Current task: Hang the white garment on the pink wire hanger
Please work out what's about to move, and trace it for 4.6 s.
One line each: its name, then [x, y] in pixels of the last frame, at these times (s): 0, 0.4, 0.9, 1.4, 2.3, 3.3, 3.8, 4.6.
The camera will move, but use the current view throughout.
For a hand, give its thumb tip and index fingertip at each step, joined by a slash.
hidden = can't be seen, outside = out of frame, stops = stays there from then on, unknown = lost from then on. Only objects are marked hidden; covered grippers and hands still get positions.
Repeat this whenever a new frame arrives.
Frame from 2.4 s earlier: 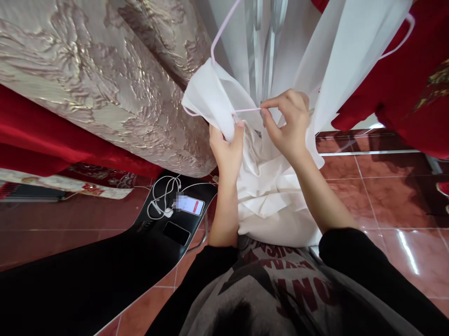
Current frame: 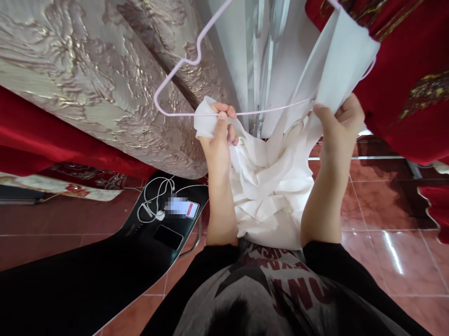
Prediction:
pink wire hanger: [270, 110] [268, 111] [272, 111] [274, 109] [284, 111] [277, 97] [282, 101] [270, 100]
left hand: [225, 107]/[227, 113] [224, 107]/[224, 113] [224, 106]/[223, 112] [230, 106]/[228, 113] [170, 71]/[150, 52] [202, 63]/[198, 64] [201, 61]/[193, 66] [203, 71]/[190, 62]
right hand: [319, 108]/[325, 106] [322, 102]/[326, 118] outside/[402, 3] [306, 95]/[303, 87] [290, 102]/[289, 102] [375, 86]/[379, 68] [360, 12]/[348, 50] [262, 113]/[257, 104]

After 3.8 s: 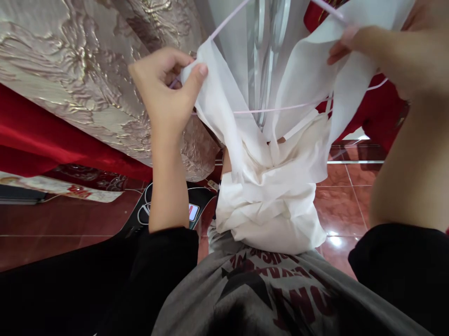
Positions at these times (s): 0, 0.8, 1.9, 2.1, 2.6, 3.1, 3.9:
white garment: [270, 175] [269, 178] [264, 185] stops
pink wire hanger: [281, 108] [269, 108] [262, 121] [262, 121] [261, 121] [265, 121] [258, 121]
left hand: [204, 71]/[196, 76] [206, 81]/[194, 73] [232, 136]/[223, 133] [232, 136]/[224, 129] [238, 134]/[230, 126] [217, 113]/[214, 119] [193, 118]/[197, 106]
right hand: [352, 31]/[342, 63] [262, 119]/[257, 111] [262, 127]/[254, 123] [262, 126]/[254, 123] [262, 127]/[255, 123] [263, 124]/[263, 126] [261, 128]/[253, 124]

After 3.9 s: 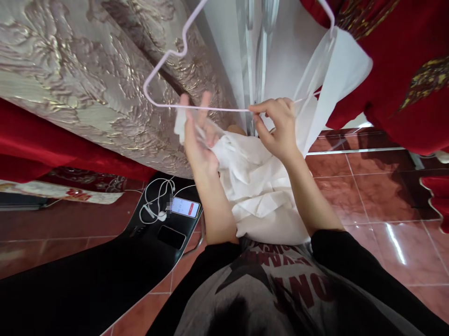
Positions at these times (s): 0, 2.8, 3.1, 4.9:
white garment: [261, 179] [261, 181] [264, 178] [270, 167]
pink wire hanger: [254, 110] [282, 102] [284, 102] [280, 88]
left hand: [185, 110]/[188, 97] [138, 80]/[154, 87] [177, 48]/[195, 80] [195, 59]/[176, 82]
right hand: [258, 118]/[250, 114] [295, 94]/[293, 92] [294, 95]/[287, 95] unknown

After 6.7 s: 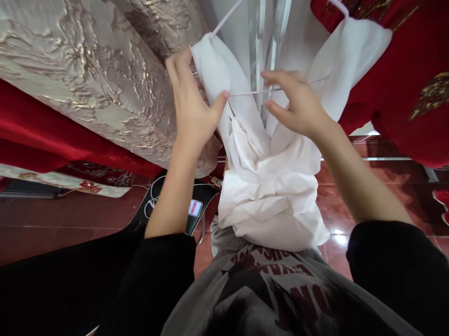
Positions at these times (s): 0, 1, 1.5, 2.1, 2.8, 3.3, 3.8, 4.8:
white garment: [270, 175] [267, 179] [264, 181] [262, 181] [274, 178] [274, 180] [277, 180] [262, 180]
pink wire hanger: [274, 91] [266, 115] [266, 115] [263, 118] [265, 111] [272, 112] [278, 111] [289, 110]
left hand: [233, 97]/[190, 56] [228, 121]/[224, 117] [237, 118]/[231, 121] [194, 123]/[188, 110] [224, 108]/[229, 110] [223, 110]/[233, 109] [227, 114]/[232, 111] [179, 124]/[175, 109]
right hand: [261, 105]/[259, 87] [262, 117]/[261, 120] [265, 116]/[264, 121] [266, 118]/[264, 120] [320, 109]/[351, 77] [354, 92]/[342, 110] unknown

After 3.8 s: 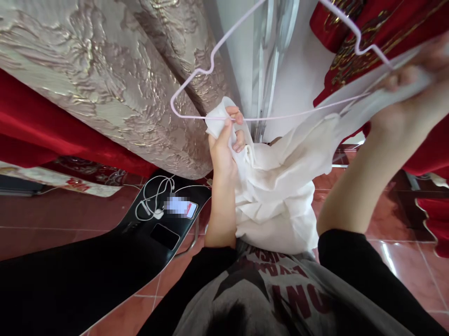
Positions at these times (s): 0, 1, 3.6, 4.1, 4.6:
white garment: [277, 182] [262, 182] [271, 176] hidden hidden
pink wire hanger: [281, 117] [289, 117] [280, 101] [276, 108] [272, 115]
left hand: [232, 117]/[237, 114] [183, 123]/[181, 108] [218, 68]/[208, 86] unknown

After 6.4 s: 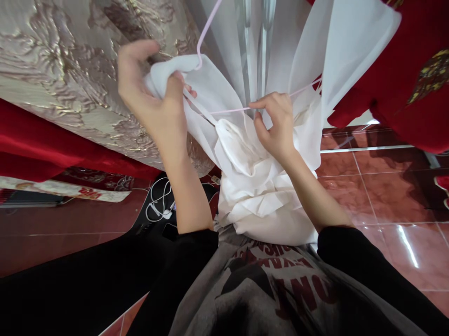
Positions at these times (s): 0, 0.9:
left hand: [177, 88]/[165, 56] [180, 100]/[160, 75]

